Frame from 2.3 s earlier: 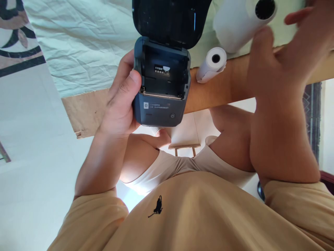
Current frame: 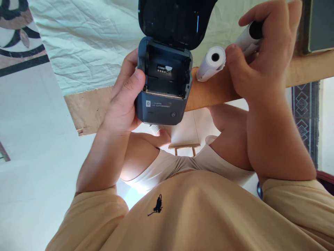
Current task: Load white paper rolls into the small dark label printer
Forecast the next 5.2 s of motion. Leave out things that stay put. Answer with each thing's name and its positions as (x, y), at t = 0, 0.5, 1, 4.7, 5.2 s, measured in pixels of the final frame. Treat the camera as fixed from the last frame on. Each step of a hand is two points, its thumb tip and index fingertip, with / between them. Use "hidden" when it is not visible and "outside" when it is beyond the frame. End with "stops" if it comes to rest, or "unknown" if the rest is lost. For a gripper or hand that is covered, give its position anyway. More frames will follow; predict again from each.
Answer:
small dark label printer: (165, 77) (164, 77) (161, 85) (158, 77) (160, 78)
white paper roll with wide black core: (247, 39) (209, 52) (164, 68) (159, 108) (159, 108)
left hand: (132, 64)/(151, 51) (130, 77)/(150, 51) (131, 80)/(149, 54) (148, 85)/(147, 45) (150, 84)/(145, 60)

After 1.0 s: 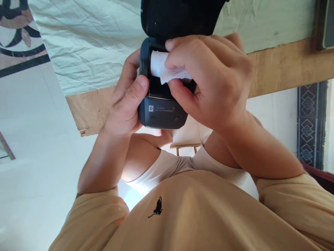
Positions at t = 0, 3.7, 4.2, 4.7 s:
small dark label printer: (165, 85) (162, 76) (164, 77) (164, 80)
white paper roll with wide black core: (168, 67) (162, 109) stops
left hand: (133, 80)/(152, 52) (152, 85)/(150, 42) (153, 84)/(149, 58) (152, 87)/(147, 58)

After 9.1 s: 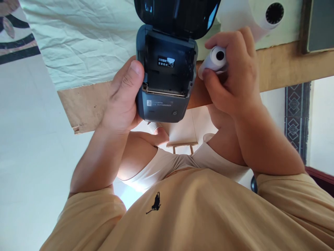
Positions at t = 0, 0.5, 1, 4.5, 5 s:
small dark label printer: hidden hidden (159, 79) (165, 68) (164, 64)
white paper roll with narrow core: (213, 62) (268, 25) hidden (170, 104) (167, 101)
right hand: (209, 75)/(203, 51) (232, 54)/(238, 15) unknown

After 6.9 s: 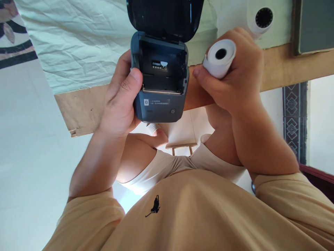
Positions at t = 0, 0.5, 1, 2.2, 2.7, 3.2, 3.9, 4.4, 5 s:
small dark label printer: (161, 73) (161, 74) (162, 74) (163, 75) (163, 75) (159, 81) (157, 75) (162, 79) (161, 78)
white paper roll with wide black core: (258, 22) (258, 22) (252, 29) (246, 41) (256, 32) (216, 54) (156, 86) (164, 106) (161, 109)
white paper roll with narrow core: (218, 59) (208, 54) (207, 57) stops
left hand: (126, 64)/(148, 49) (131, 69)/(149, 51) (127, 75)/(147, 50) (130, 67)/(151, 51) (134, 66)/(154, 54) (130, 98)/(145, 54) (140, 115)/(142, 54) (151, 113)/(147, 62) (141, 89)/(154, 68)
right hand: (194, 72)/(207, 67) (196, 78)/(208, 34) (240, 57)/(255, 11) (237, 59)/(240, 22) (242, 56)/(255, 1) unknown

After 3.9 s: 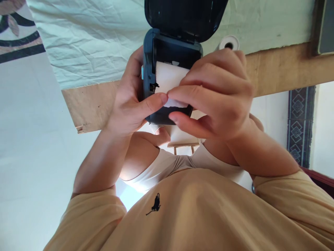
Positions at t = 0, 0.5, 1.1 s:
white paper roll with wide black core: (171, 82) (176, 104) (173, 107)
left hand: (152, 112)/(157, 49) (161, 111)/(161, 56) (156, 85)/(168, 64)
right hand: (177, 110)/(176, 91) (225, 64)/(222, 65) (187, 95)/(207, 118)

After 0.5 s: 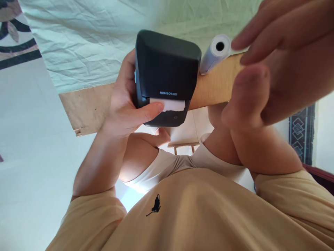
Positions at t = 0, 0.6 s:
left hand: (155, 113)/(151, 59) (146, 88)/(159, 66)
right hand: (213, 64)/(213, 65) (179, 96)/(201, 118)

